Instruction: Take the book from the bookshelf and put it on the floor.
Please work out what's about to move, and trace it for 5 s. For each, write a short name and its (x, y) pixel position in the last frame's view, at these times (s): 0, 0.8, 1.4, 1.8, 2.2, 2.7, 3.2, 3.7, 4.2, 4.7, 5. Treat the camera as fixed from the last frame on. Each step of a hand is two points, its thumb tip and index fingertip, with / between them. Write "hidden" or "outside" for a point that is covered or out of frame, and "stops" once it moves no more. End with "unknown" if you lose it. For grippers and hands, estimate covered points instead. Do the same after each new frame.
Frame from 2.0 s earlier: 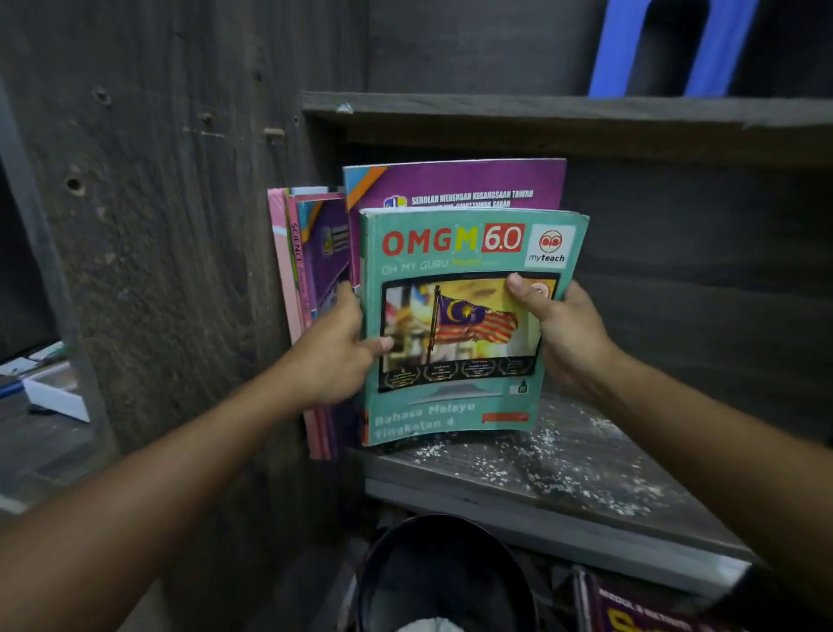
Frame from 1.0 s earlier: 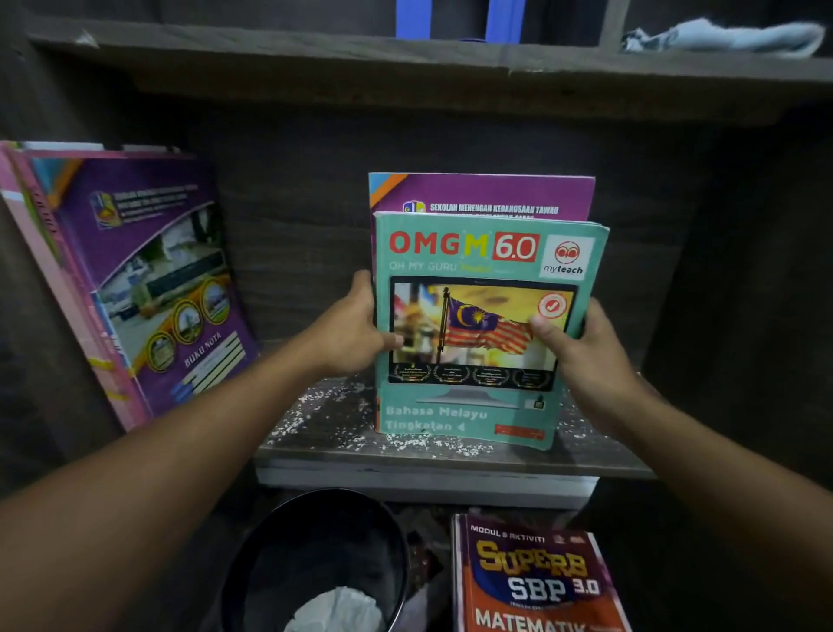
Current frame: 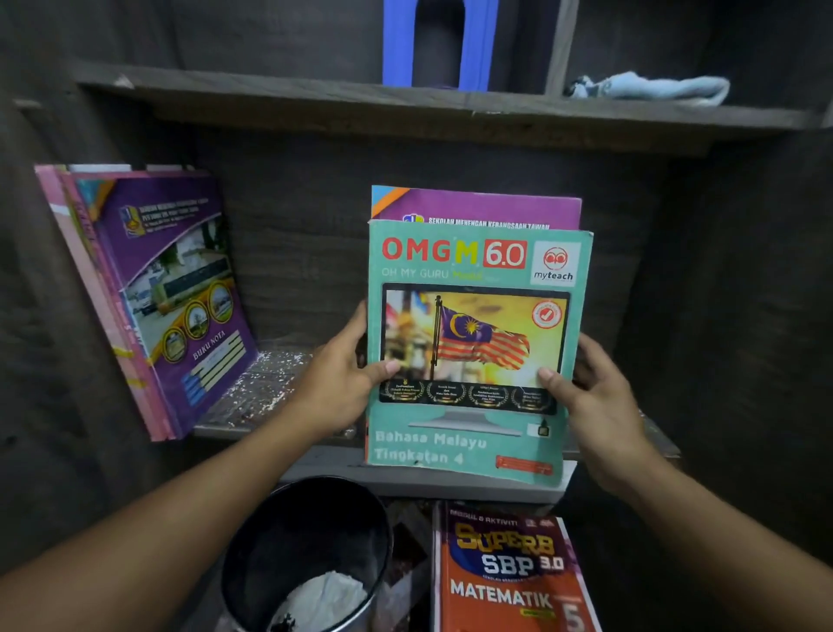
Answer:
teal OMG workbook bundled with a purple book: (472, 345) (550, 550) outside (538, 607) (533, 614) (527, 613) (528, 615) (534, 619) (438, 494) stops
left hand: (395, 364)/(385, 289) (451, 555)/(439, 453) outside/(459, 559) (467, 604)/(460, 551) (469, 604)/(455, 562) (464, 595)/(453, 563) (467, 609)/(454, 569) (476, 576)/(463, 524) (434, 465)/(404, 390) (211, 357)/(171, 296) (136, 342)/(93, 306)
right hand: (544, 370)/(554, 329) (640, 574)/(646, 517) outside/(624, 625) (600, 613)/(593, 584) (590, 612)/(582, 587) (580, 608)/(585, 582) (579, 610)/(597, 580) (578, 575)/(586, 525) (494, 472)/(512, 398) (276, 342)/(309, 270) (164, 275)/(199, 228)

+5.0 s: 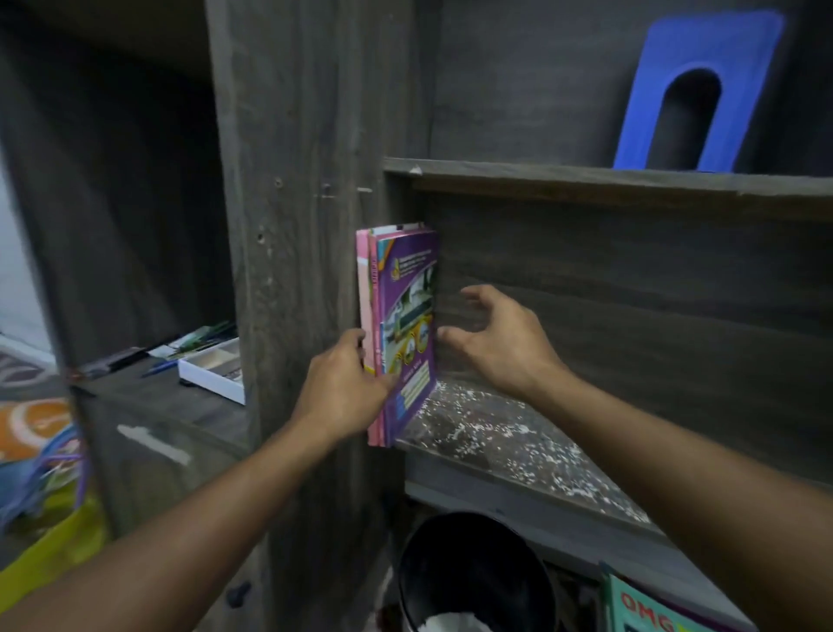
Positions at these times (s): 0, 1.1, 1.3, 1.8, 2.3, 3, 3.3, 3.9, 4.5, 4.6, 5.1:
purple Buku Nota notebook bundled with pink books: (401, 328) (420, 336) (416, 335) (412, 334) (410, 341) (494, 320) (554, 341) (555, 349) (589, 357) (613, 373) (777, 631)
left hand: (402, 370)/(373, 335) (427, 355)/(404, 331) (431, 345)/(401, 322) (411, 344)/(397, 328) (396, 358)/(388, 351) (435, 327)/(428, 292) (484, 341)/(479, 309) (491, 359)/(483, 319) (521, 362)/(514, 310) (541, 375)/(531, 316) (657, 573)/(666, 507)
right hand: (439, 323)/(459, 285) (400, 294)/(425, 231) (408, 290)/(435, 243) (424, 328)/(427, 296) (427, 294)/(416, 301) (529, 299)/(532, 296) (599, 325)/(604, 327) (606, 387)/(610, 366) (656, 401)/(662, 371) (688, 419)/(701, 382) outside

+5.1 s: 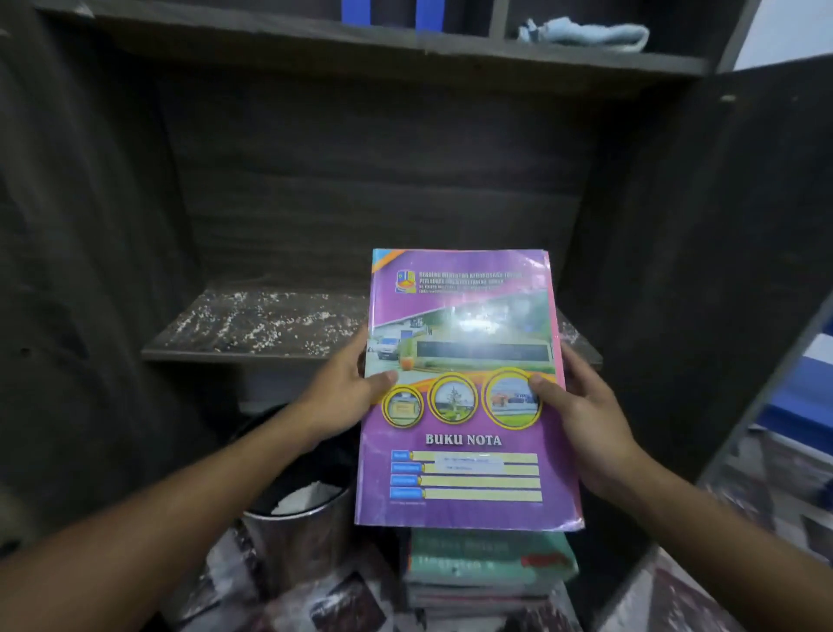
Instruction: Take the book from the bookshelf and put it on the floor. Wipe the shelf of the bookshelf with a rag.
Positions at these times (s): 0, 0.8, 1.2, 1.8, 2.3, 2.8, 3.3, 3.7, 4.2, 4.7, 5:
purple Buku Nota notebook bundled with pink books: (465, 384) (492, 489) (482, 474) (482, 480) (484, 481) (482, 459) stops
light blue rag: (583, 34) (583, 34) (583, 34) (583, 34) (583, 34) (583, 34) (583, 34) (583, 34) (600, 33) (589, 40) (600, 34)
left hand: (394, 377)/(400, 329) (429, 473)/(443, 449) (431, 456)/(435, 448) (423, 466)/(426, 454) (438, 460)/(429, 432) (500, 351)/(504, 264) (551, 118)/outside (602, 5)/outside (589, 37)/outside (567, 37)/(573, 9) (572, 30)/outside
right hand: (528, 380)/(531, 337) (543, 477)/(535, 452) (524, 461)/(519, 450) (529, 471)/(536, 453) (513, 486)/(520, 455) (536, 387)/(575, 285) (579, 150)/(626, 3) (601, 32)/outside (609, 37)/outside (617, 34)/(602, 29) (638, 8)/(620, 10)

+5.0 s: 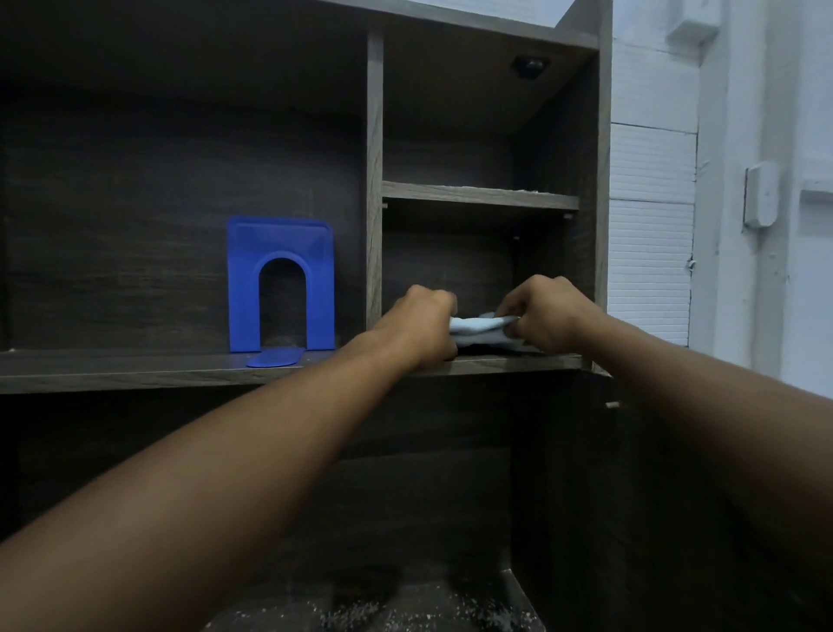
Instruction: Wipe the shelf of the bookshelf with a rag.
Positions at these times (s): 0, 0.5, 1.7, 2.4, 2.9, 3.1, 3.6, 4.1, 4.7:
light blue rag: (482, 331) (489, 309) (447, 473) outside outside outside outside outside outside
left hand: (452, 342)/(455, 312) (451, 296)/(458, 291) (427, 468)/(401, 332) outside/(374, 624) outside outside outside outside outside
right hand: (506, 323)/(492, 320) (529, 285)/(510, 284) (496, 360)/(492, 346) outside/(432, 631) outside outside outside outside (446, 614)/(456, 610)

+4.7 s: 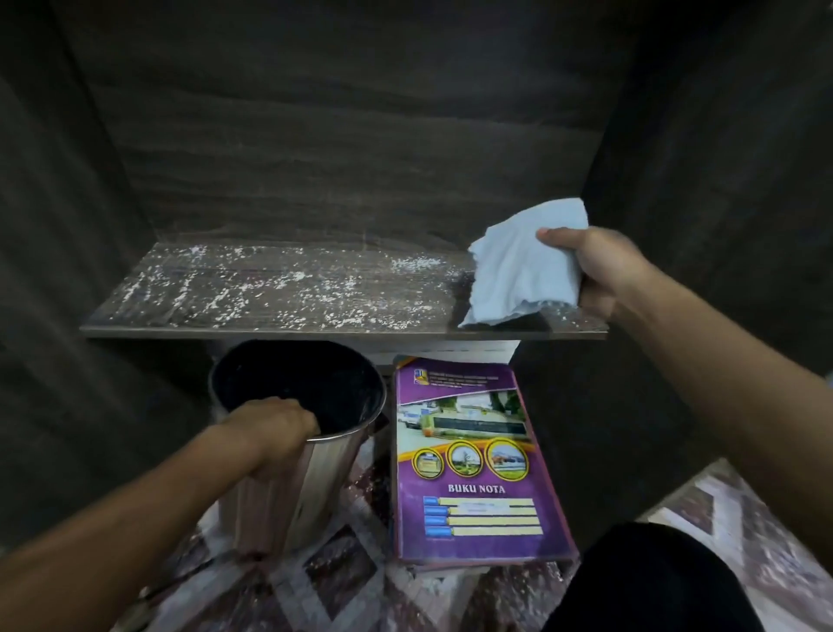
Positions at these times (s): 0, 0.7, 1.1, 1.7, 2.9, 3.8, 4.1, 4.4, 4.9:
light blue rag: (525, 265) (562, 300) (500, 277) (530, 289) (485, 270) (486, 264) (505, 270) (392, 279) (487, 279)
round waste bin with black interior: (298, 410) (304, 383) (304, 384) (321, 381) (317, 373) (290, 386) (279, 373) (292, 381) (266, 388)
left hand: (291, 447)/(301, 441) (330, 438)/(340, 434) (325, 436)/(333, 435) (321, 444)/(334, 445) (346, 447)/(350, 435) (330, 447)/(350, 439) (318, 439)/(343, 428) (315, 444)/(335, 441) (258, 432)/(289, 424)
right hand: (532, 237)/(535, 242) (544, 283)/(563, 272) (488, 253)/(500, 258) (508, 266)/(523, 280) (491, 258)/(492, 256) (490, 250)/(496, 247) (511, 270)/(524, 270) (397, 266)/(399, 264) (491, 270)/(504, 270)

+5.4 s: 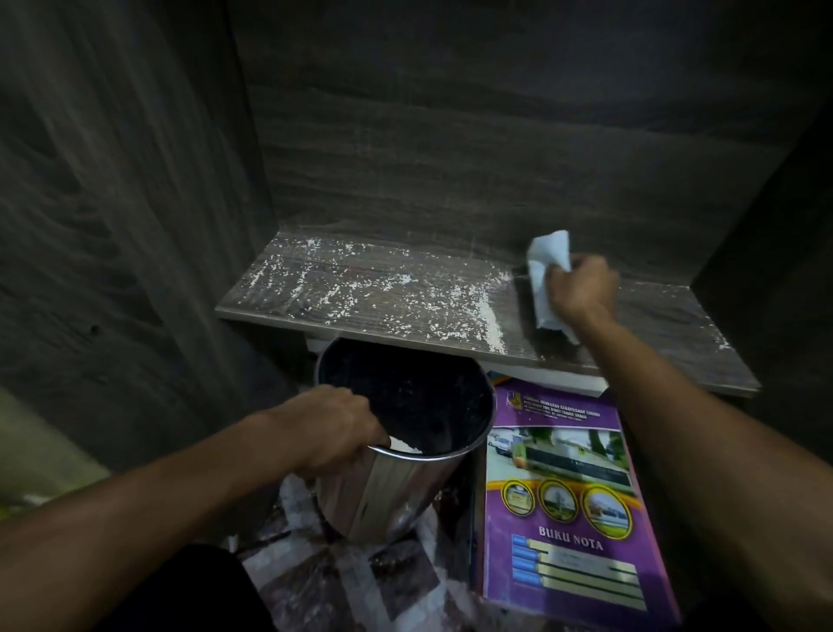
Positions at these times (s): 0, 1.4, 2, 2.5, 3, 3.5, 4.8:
light blue rag: (548, 280) (615, 295) (448, 260) (363, 302) (436, 259) (346, 261) (302, 239)
round waste bin with black interior: (405, 412) (410, 415) (402, 419) (373, 411) (345, 407) (337, 404) (309, 391)
left hand: (368, 439)/(391, 437) (370, 442)/(393, 441) (358, 447)/(369, 451) (335, 446)/(350, 443) (308, 444)/(329, 438) (295, 437)/(314, 437) (266, 433)/(287, 428)
right hand: (555, 265)/(558, 266) (621, 288)/(634, 286) (455, 273)/(445, 266) (383, 313)/(363, 308) (441, 267)/(442, 262) (357, 268)/(350, 263) (310, 242)/(303, 229)

